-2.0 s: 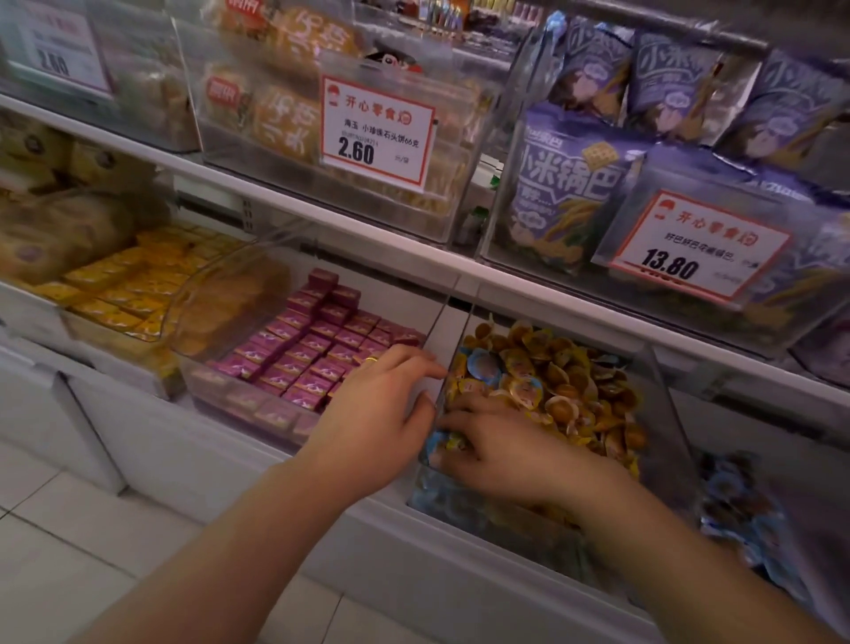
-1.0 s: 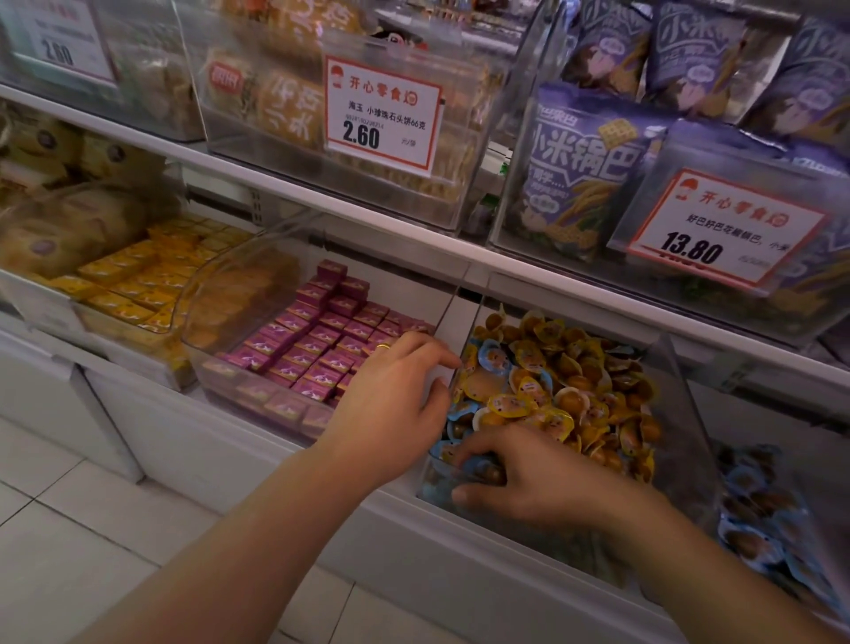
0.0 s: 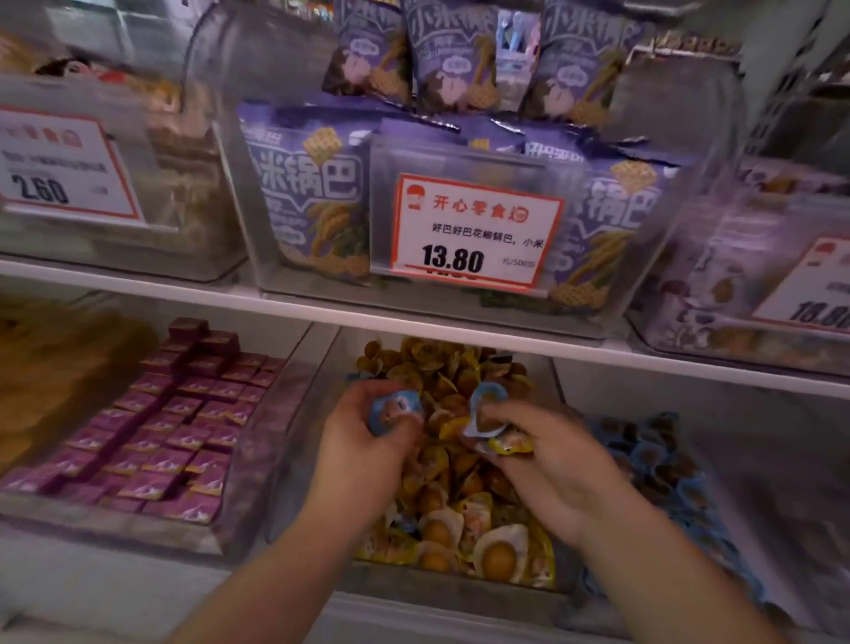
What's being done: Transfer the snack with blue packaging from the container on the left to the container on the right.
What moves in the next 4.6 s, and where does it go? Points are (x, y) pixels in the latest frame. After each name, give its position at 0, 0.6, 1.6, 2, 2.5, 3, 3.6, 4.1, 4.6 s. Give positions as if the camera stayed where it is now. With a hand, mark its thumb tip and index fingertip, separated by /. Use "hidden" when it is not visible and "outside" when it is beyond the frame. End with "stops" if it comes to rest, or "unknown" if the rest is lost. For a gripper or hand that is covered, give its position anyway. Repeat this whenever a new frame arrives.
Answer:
blue-wrapped egg snacks: (396, 410) (437, 433) (434, 453) (456, 498) (435, 470) (393, 431) (503, 440) (623, 415) hidden
blue-wrapped egg snack: (486, 408) (469, 418) hidden hidden hidden hidden hidden hidden hidden
yellow-wrapped egg snack: (507, 442) (488, 458) hidden hidden hidden hidden hidden hidden hidden
blue-wrapped egg snack: hidden hidden hidden hidden (506, 434) (456, 507) (497, 505) (640, 447) hidden
left hand: (408, 410)/(401, 393) (472, 432)/(468, 412) (446, 449)/(438, 455) (489, 523)/(477, 480) (442, 472)/(435, 460) (398, 423)/(399, 431) (504, 438)/(504, 403) (502, 439)/(508, 401) (343, 421)/(363, 396)
right hand: (475, 407)/(464, 395) (468, 421)/(454, 402) (525, 426)/(485, 413) (533, 482)/(497, 457) (515, 416)/(512, 415) (427, 529)/(424, 489) (528, 397)/(452, 400) (617, 377)/(600, 383) (579, 373)/(568, 365)

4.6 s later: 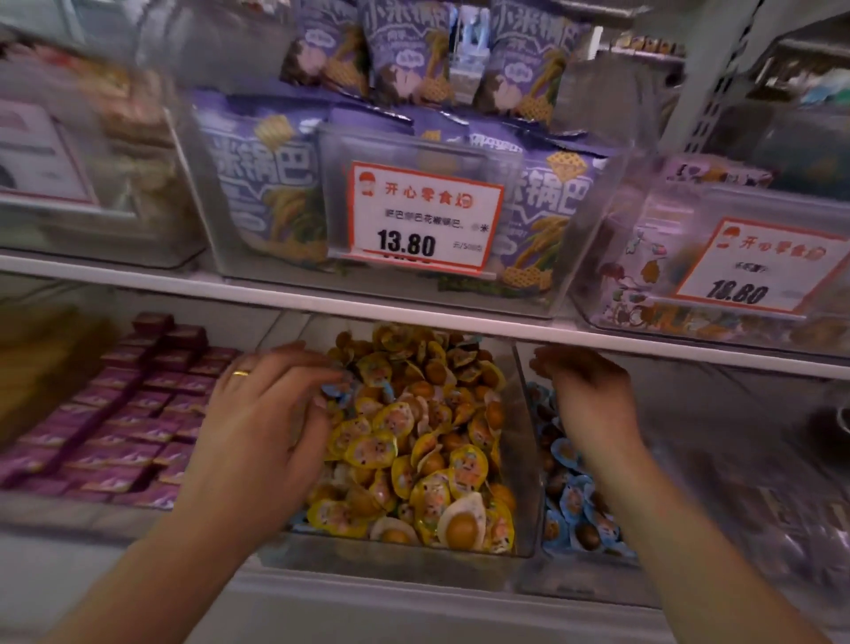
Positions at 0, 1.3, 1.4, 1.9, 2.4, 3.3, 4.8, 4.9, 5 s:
blue-wrapped egg snacks: hidden (345, 368) (366, 372) (434, 391) (435, 411) (441, 432) hidden hidden hidden
left hand: (318, 404)/(338, 382) (276, 411)/(281, 377) (276, 409)/(285, 375) (436, 431)/(427, 389) (443, 428)/(426, 351) (458, 429)/(460, 378) (261, 447)/(278, 401) stops
right hand: (544, 358)/(533, 350) (320, 395)/(320, 379) (339, 366)/(340, 347) (427, 387)/(421, 376) (443, 393)/(421, 386) (441, 377)/(416, 387) (312, 478)/(310, 468) (345, 454)/(349, 449) (353, 448)/(361, 439)

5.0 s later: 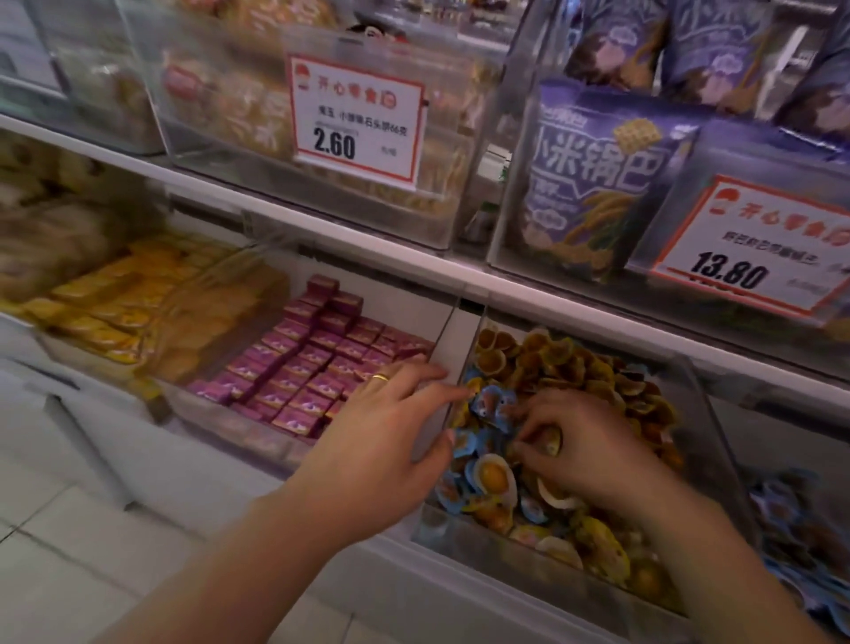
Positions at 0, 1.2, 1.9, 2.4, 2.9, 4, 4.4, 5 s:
blue-wrapped egg snacks: hidden hidden (492, 399) (588, 444) (573, 443) (514, 388) (457, 379) (453, 383)
yellow-wrapped egg snack: hidden hidden (536, 394) (586, 418) (641, 444) hidden hidden hidden
left hand: (452, 432)/(470, 387) (458, 418)/(475, 384) (472, 395)/(482, 377) (579, 468)/(582, 425) (580, 474)/(593, 390) (518, 363)/(525, 370) (470, 353)/(479, 367) (461, 355)/(475, 363)
right hand: (509, 451)/(517, 444) (437, 481)/(439, 399) (497, 423)/(487, 397) (633, 428)/(600, 404) (625, 411)/(596, 400) (553, 415)/(533, 392) (521, 431)/(512, 412) (471, 449)/(468, 417)

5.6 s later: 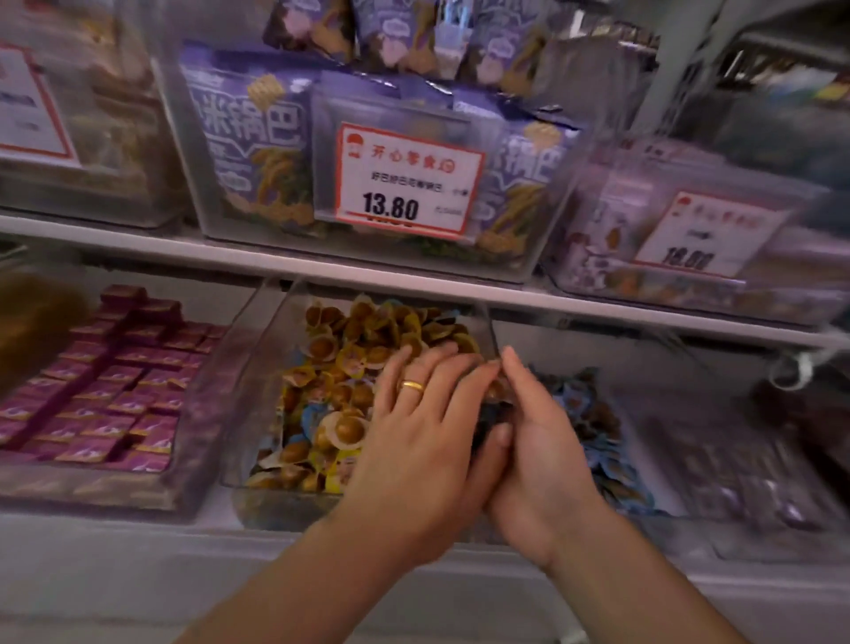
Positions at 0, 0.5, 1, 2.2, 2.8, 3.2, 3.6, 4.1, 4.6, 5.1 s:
blue-wrapped egg snacks: (497, 393) (584, 378) hidden hidden hidden hidden hidden hidden hidden hidden
blue-wrapped egg snacks: hidden hidden hidden hidden hidden hidden (289, 447) (288, 447) (395, 378) (439, 372)
left hand: (498, 416)/(488, 361) (456, 403)/(458, 385) (291, 359)/(313, 345) (243, 408)/(267, 380) (244, 410)/(267, 384) (244, 408)/(269, 384) (247, 408)/(271, 380) (244, 407)/(268, 380) (363, 423)/(370, 368) (409, 453)/(415, 412)
right hand: (502, 348)/(435, 359) (594, 342)/(577, 353) (524, 326)/(503, 322) (310, 443)/(299, 414) (272, 474)/(256, 419) (294, 472)/(261, 418) (287, 481)/(254, 430) (274, 473)/(257, 442) (388, 368)/(380, 356) (443, 338)/(432, 342)

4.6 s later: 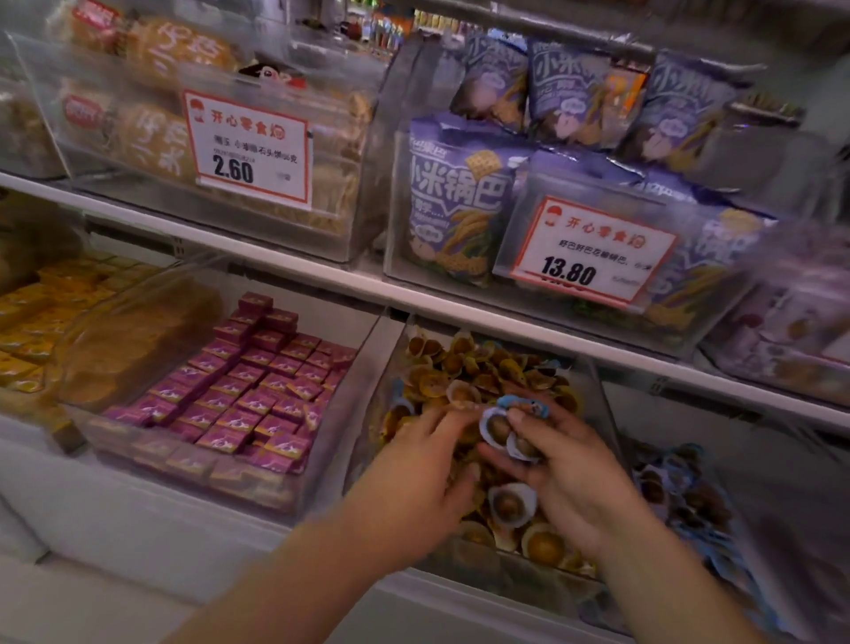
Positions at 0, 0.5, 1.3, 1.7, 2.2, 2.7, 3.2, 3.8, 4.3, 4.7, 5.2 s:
blue-wrapped egg snacks: (513, 425) (559, 427) (585, 415) (510, 452) (664, 442) hidden hidden hidden hidden hidden hidden
blue-wrapped egg snack: (511, 505) (503, 491) (440, 461) (519, 467) (679, 452) hidden hidden hidden hidden hidden hidden
blue-wrapped egg snack: hidden hidden hidden hidden hidden hidden hidden hidden (424, 391) (399, 390) (359, 379)
left hand: (483, 465)/(494, 411) (519, 504)/(527, 462) (451, 407)/(476, 406) (482, 376)/(506, 365) (538, 410)/(545, 391) (518, 440)/(539, 434) (358, 415)/(382, 389) (357, 415)/(379, 385) (412, 410)/(406, 360) (406, 404)/(407, 376) (380, 390)/(372, 366)
right hand: (509, 414)/(497, 399) (567, 392)/(553, 394) (581, 381)/(557, 382) (512, 400)/(468, 397) (667, 419)/(639, 424) (743, 451)/(713, 432) (396, 425)/(392, 385) (389, 444)/(374, 423) (422, 389)/(417, 384) (418, 388)/(406, 403) (406, 492)/(383, 446)

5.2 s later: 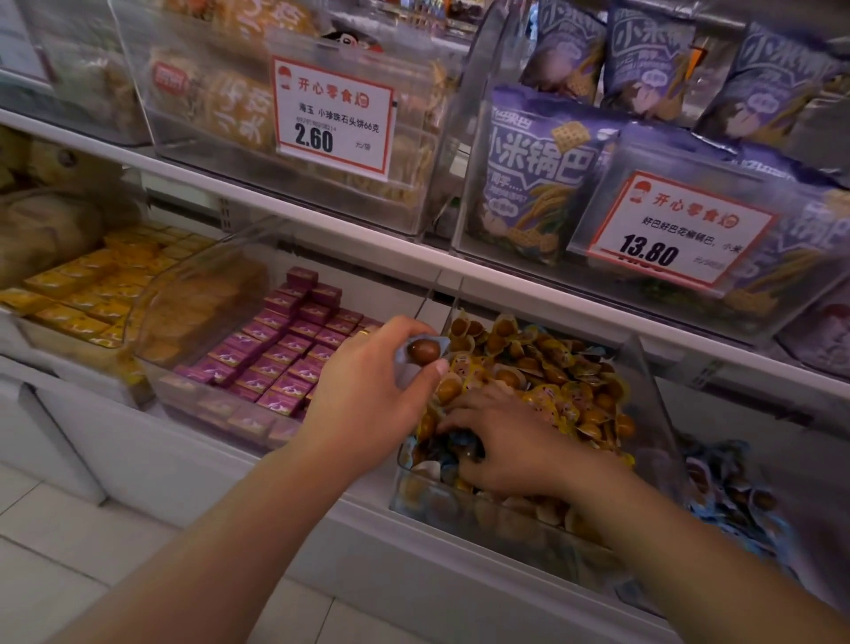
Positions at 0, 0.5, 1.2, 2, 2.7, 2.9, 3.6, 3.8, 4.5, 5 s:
blue-wrapped egg snack: (422, 352) (413, 350) (426, 355) (432, 356) (430, 353) (433, 351) (500, 428) (503, 426) (552, 445) (549, 467)
blue-wrapped egg snacks: hidden hidden hidden hidden (423, 448) (470, 418) (586, 408) (617, 383) (598, 418) (626, 400)
blue-wrapped egg snack: hidden hidden hidden hidden hidden (463, 480) (558, 461) (558, 461) (580, 443) (557, 466)
left hand: (443, 363)/(435, 340) (436, 361)/(427, 340) (448, 369)/(439, 345) (452, 368)/(444, 348) (450, 365)/(446, 343) (454, 361)/(449, 342) (511, 436)/(517, 418) (515, 432)/(522, 420) (595, 463)/(588, 433) (579, 499)/(574, 447)
right hand: (454, 465)/(430, 420) (459, 475)/(435, 429) (435, 477)/(424, 458) (401, 457)/(417, 477) (417, 467)/(409, 452) (455, 418)/(443, 402) (576, 413)/(563, 379) (598, 387)/(592, 375) (590, 427)/(572, 398) (611, 408)/(606, 373)

